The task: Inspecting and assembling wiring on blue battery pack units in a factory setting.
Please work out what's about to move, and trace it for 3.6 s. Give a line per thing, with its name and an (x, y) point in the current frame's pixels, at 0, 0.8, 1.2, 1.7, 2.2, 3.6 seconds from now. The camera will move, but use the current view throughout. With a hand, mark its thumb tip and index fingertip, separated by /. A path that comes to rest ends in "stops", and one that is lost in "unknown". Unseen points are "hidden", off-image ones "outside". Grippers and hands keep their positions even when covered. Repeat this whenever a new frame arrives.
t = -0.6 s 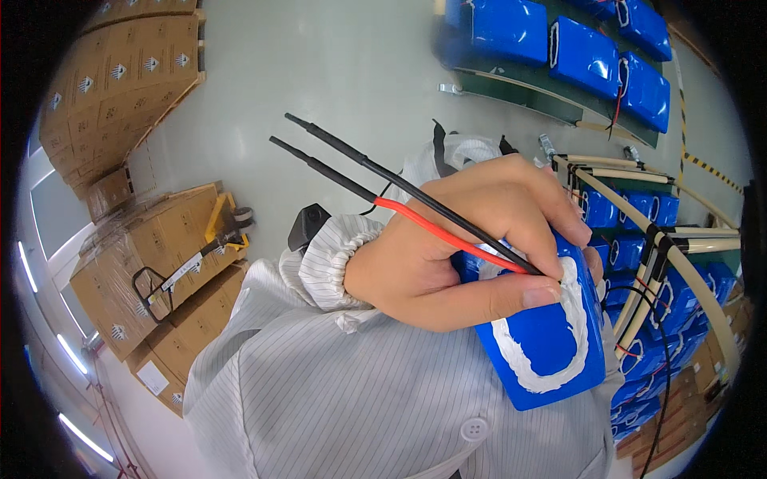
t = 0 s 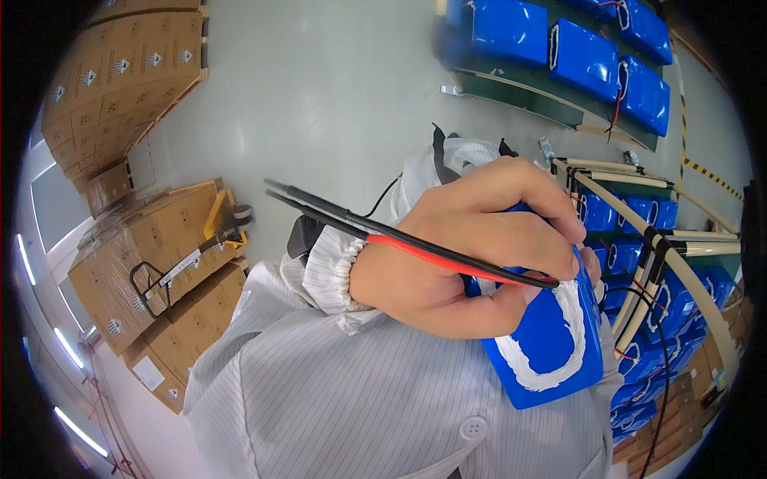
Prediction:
blue battery pack with red and black wires: (537, 321) (551, 310) (532, 275) (497, 246) (464, 235) (481, 198)
left hand: (527, 283)/(559, 278) (540, 277)/(583, 245) (469, 312)/(566, 159) (434, 277)/(537, 171) (402, 268)/(493, 167) (461, 226)/(500, 208)
right hand: (609, 263)/(518, 183) (615, 260)/(525, 180) (594, 236)/(513, 167) (535, 200)/(484, 183) (519, 192)/(471, 173) (527, 221)/(505, 211)

